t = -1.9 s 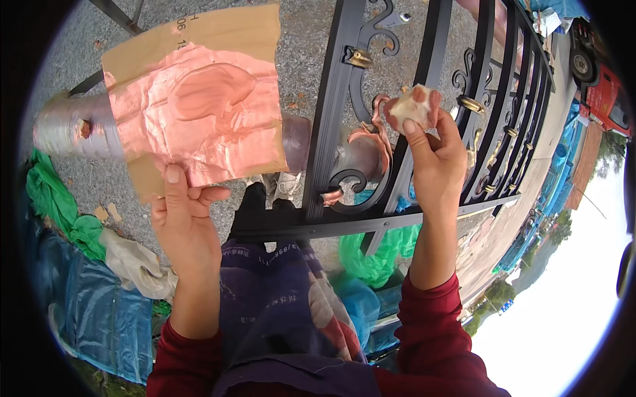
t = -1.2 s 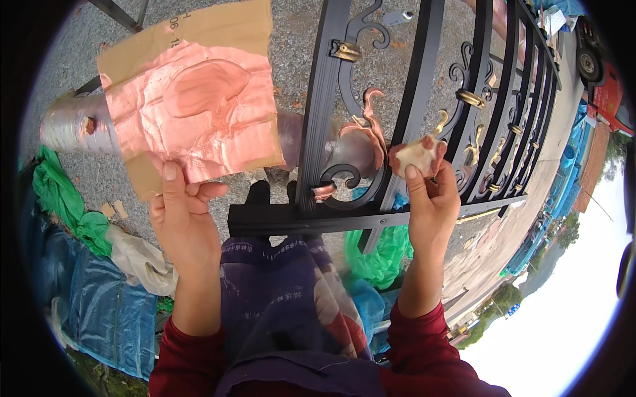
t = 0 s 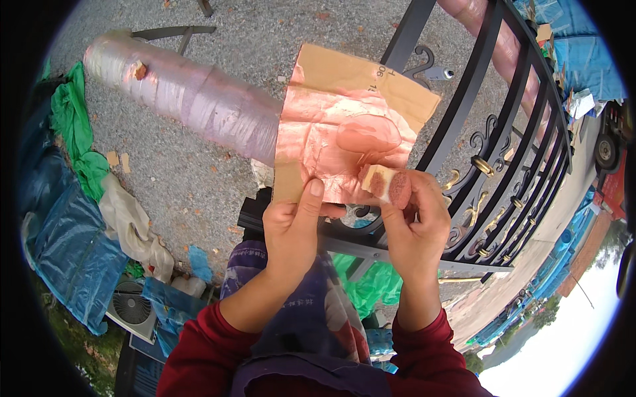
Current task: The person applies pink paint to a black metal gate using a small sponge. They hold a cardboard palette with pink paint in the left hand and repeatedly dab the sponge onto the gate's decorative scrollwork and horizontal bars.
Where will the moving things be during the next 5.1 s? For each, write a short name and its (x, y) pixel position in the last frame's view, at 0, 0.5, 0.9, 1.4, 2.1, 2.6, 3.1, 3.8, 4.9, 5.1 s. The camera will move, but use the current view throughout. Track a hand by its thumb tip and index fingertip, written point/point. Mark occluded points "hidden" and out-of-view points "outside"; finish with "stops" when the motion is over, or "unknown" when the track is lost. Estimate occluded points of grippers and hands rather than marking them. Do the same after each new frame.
cardboard palette with pink paint: (348, 127) (254, 122) (251, 136) (253, 141) stops
small paint-stained sponge: (385, 185) (440, 139) (421, 138) (417, 111) (422, 120) (427, 101) (411, 92) (414, 117) (427, 116) (410, 112)
left hand: (314, 181)/(336, 191) (225, 172)/(243, 170) (224, 190)/(237, 182) stops
right hand: (386, 198)/(393, 177) (431, 154)/(438, 141) (418, 154)/(427, 143) (421, 114)/(423, 105) (424, 117)/(425, 108) (422, 112)/(427, 98) (411, 109)/(418, 93) (417, 116)/(418, 108) (425, 123)/(429, 111) (413, 118)/(417, 106)

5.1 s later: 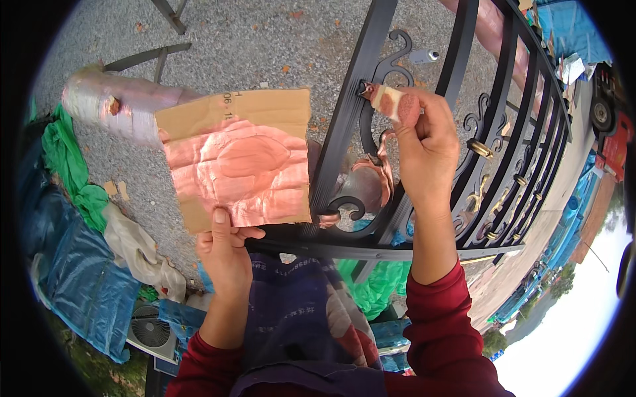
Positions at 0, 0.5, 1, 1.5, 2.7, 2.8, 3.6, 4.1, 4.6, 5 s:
cardboard palette with pink paint: (237, 159) (224, 151) (220, 133) (334, 127) (392, 137) (363, 109) (336, 100) stops
small paint-stained sponge: (395, 104) (424, 115) (425, 110) (457, 181) (497, 187) (501, 171) (493, 152) (480, 136) (471, 147) (470, 150)
left hand: (216, 213)/(227, 207) (195, 213)/(212, 204) (182, 193)/(202, 184) (293, 180)/(306, 180) (372, 198)/(376, 194) (340, 174)/(345, 170) (315, 158)/(320, 155) (318, 162)/(326, 156) (316, 163)/(321, 157) (313, 159)/(320, 157)
right hand: (399, 111)/(401, 97) (419, 123)/(424, 112) (417, 122)/(431, 108) (455, 193)/(453, 182) (496, 197)/(499, 183) (496, 183)/(500, 171) (488, 170)/(496, 161) (483, 157)/(490, 149) (474, 164)/(483, 152) (472, 167)/(481, 152)

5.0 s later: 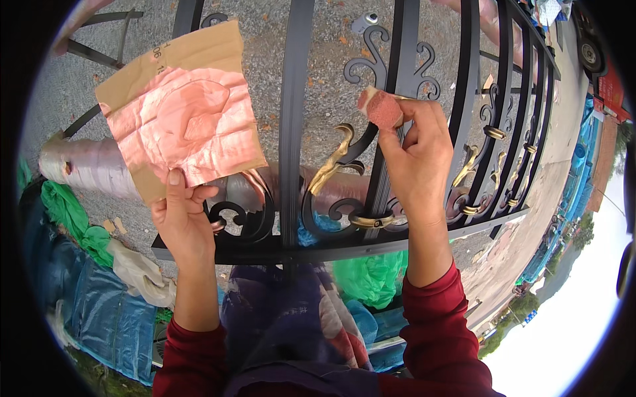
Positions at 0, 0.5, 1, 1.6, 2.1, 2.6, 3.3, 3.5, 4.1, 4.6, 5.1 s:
cardboard palette with pink paint: (183, 111) (177, 114) (172, 112) (166, 114) (162, 117) (164, 113) (161, 113) (162, 113) (159, 115) (259, 117) (367, 151)
small paint-stained sponge: (380, 107) (416, 99) (432, 97) (427, 104) (437, 101) (420, 111) (431, 104) (424, 99) (438, 102) (471, 148) (425, 200)
left hand: (170, 177)/(180, 171) (168, 178)/(168, 168) (162, 174)/(163, 166) (156, 174)/(160, 165) (153, 178)/(156, 163) (155, 177)/(158, 163) (154, 177)/(155, 162) (154, 177)/(156, 163) (151, 177)/(154, 161) (239, 198)/(240, 177) (340, 208)/(347, 204)
right hand: (392, 129)/(397, 105) (414, 120)/(424, 106) (424, 120)/(433, 105) (420, 117)/(429, 104) (430, 118)/(436, 107) (415, 123)/(422, 110) (427, 118)/(431, 105) (427, 116)/(428, 104) (431, 117)/(432, 105) (462, 163)/(466, 143) (428, 201)/(435, 184)

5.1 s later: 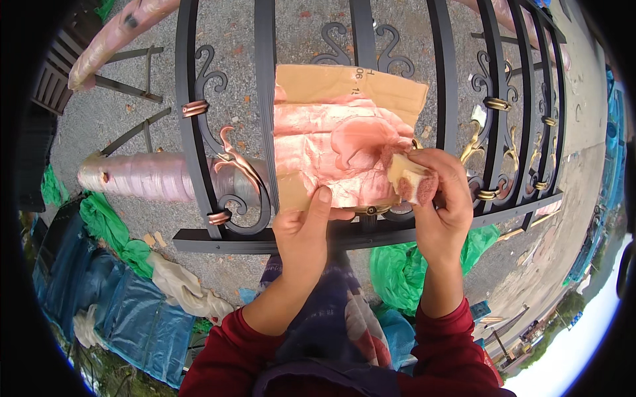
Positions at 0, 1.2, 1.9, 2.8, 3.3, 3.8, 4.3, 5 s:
cardboard palette with pink paint: (346, 137) (201, 169) (180, 194) (179, 191) (177, 192) (174, 190) (176, 189) (169, 186)
small paint-stained sponge: (410, 178) (439, 114) (438, 99) (424, 128) (437, 156) (449, 156) (436, 164) (428, 184)
left hand: (324, 191)/(335, 189) (194, 220)/(193, 210) (186, 241)/(183, 228) (184, 239)/(180, 224) (182, 238)/(180, 226) stops
right hand: (416, 179)/(417, 158) (437, 125)/(441, 112) (435, 117)/(438, 106) (429, 141)/(434, 128) (437, 163)/(442, 150) (444, 166)/(452, 167) (437, 173)/(436, 160) (446, 171)/(430, 161)

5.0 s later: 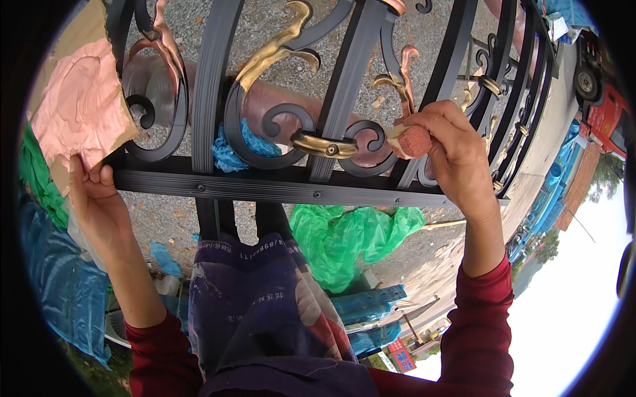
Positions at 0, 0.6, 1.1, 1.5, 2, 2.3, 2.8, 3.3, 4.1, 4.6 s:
cardboard palette with pink paint: (78, 94) (78, 97) (79, 95) (79, 99) (76, 101) (78, 103) (79, 98) (283, 61) (306, 73) (118, 93)
small paint-stained sponge: (408, 141) (437, 107) (436, 97) (432, 111) (446, 93) (438, 106) (392, 107) (453, 149) (324, 165) (391, 109)
left hand: (73, 175)/(77, 153) (72, 177)/(76, 155) (73, 177)/(76, 155) (74, 176)/(77, 156) (76, 181)/(76, 156) (75, 181)/(77, 157) (74, 176)/(76, 156) (217, 147)/(233, 141) (253, 159)/(265, 150) (100, 174)/(102, 162)
right hand: (434, 132)/(421, 113) (444, 111)/(435, 88) (438, 104)/(434, 84) (431, 116)/(433, 103) (442, 106)/(443, 97) (428, 117)/(431, 103) (405, 109)/(409, 97) (417, 158)/(445, 131) (344, 160)/(354, 136) (395, 118)/(408, 102)

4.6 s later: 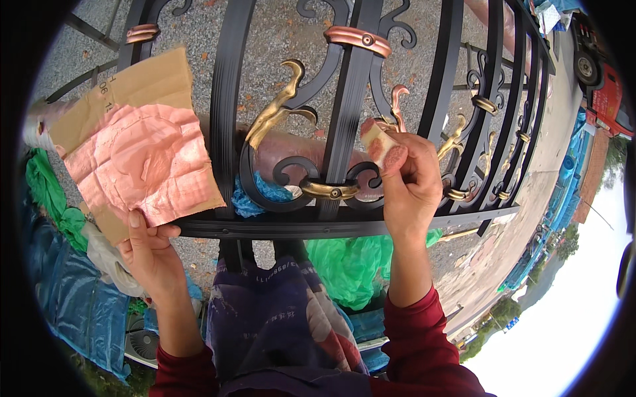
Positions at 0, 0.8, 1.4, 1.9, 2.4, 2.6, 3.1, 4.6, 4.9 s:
cardboard palette with pink paint: (139, 147) (144, 158) (140, 157) (139, 155) (134, 155) (135, 148) (123, 146) (231, 152) (224, 153)
small paint-stained sponge: (384, 146) (395, 146) (431, 127) (424, 87) (448, 106) (415, 119) (399, 156) (327, 179) (300, 191)
left hand: (132, 218)/(132, 207) (139, 222)/(138, 209) (133, 219)/(132, 207) (134, 218)/(136, 212) (130, 220)/(129, 206) (129, 214)/(127, 200) (125, 208)/(120, 197) (219, 227)/(231, 217) (209, 224)/(222, 215)
right hand: (388, 154)/(399, 138) (399, 150)/(404, 143) (421, 138)/(429, 129) (423, 105)/(429, 93) (435, 115)/(440, 102) (412, 137)/(418, 129) (407, 165)/(413, 151) (326, 193)/(337, 173) (302, 207)/(306, 189)

